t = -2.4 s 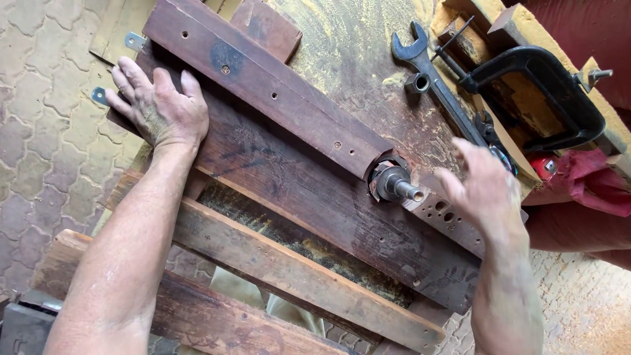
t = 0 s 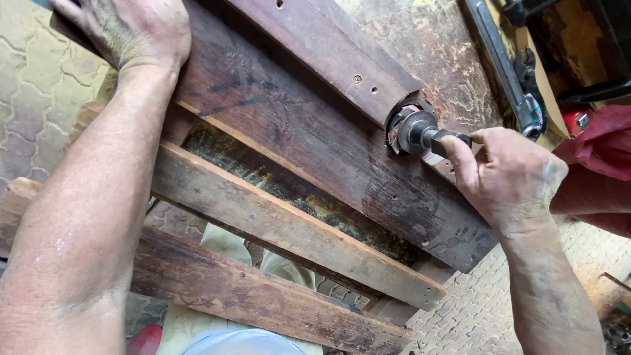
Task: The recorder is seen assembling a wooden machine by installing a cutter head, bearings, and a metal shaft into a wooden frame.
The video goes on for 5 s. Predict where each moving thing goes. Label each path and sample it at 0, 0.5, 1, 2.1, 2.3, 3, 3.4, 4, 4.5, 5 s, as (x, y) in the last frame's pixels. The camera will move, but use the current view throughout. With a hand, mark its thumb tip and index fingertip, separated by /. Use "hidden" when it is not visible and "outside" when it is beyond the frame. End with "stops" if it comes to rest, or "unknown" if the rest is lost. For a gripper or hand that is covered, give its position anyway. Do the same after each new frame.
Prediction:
right hand: (448, 152)/(472, 138) (512, 115)/(509, 87) (467, 194)/(509, 150) (552, 151)/(591, 98) (506, 191)/(552, 134) (540, 174)/(539, 132) (520, 186)/(500, 154) (540, 152)/(524, 115) (562, 174)/(534, 129) (571, 164)/(548, 124)

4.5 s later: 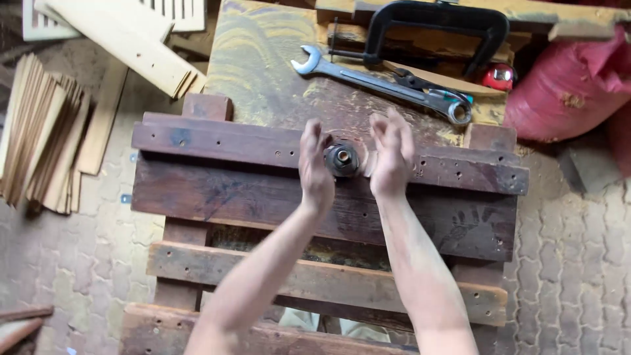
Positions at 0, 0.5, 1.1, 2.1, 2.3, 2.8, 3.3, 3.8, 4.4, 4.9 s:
round metal cutter head on shaft: (340, 161) (340, 161) (340, 161) (340, 161) (340, 161) (338, 161) (339, 161) (322, 162) (324, 161) (327, 159)
left hand: (315, 137)/(319, 112) (293, 117)/(300, 109) (289, 156)/(281, 156) (287, 158)/(279, 156) (287, 157)/(280, 156) (287, 157)/(280, 155) (279, 154)/(278, 153) (279, 155)/(278, 152) (283, 156)/(276, 156) (280, 153)/(272, 154)
right hand: (393, 130)/(387, 115) (385, 122)/(381, 108) (325, 170)/(320, 143) (330, 170)/(340, 145) (341, 185)/(356, 166) (348, 175)/(351, 168) (345, 179)/(355, 176) (329, 180)/(338, 174) (337, 180)/(344, 172) (344, 180)/(352, 173)

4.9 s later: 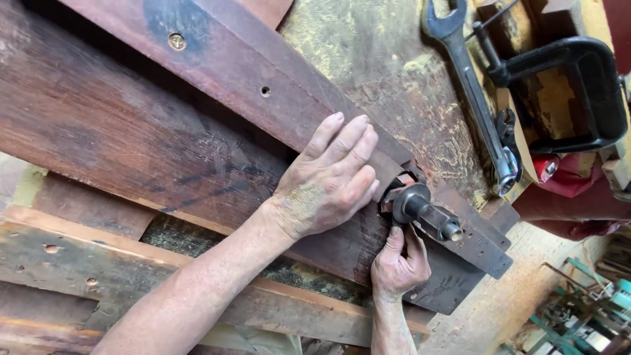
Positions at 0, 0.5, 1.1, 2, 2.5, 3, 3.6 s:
round metal cutter head on shaft: (404, 201) (407, 200) (410, 197) (418, 238) (414, 210) (415, 212) (423, 228)
left hand: (374, 183)/(358, 173) (366, 180)/(357, 174) (371, 176)/(359, 170) (376, 221)/(360, 220) (423, 232)/(428, 214) (422, 230)/(428, 210) outside
right hand: (398, 226)/(409, 220) (398, 229)/(405, 226) (396, 227)/(406, 227) (429, 257)/(451, 246) (448, 256)/(450, 235) (441, 272)/(478, 227) outside

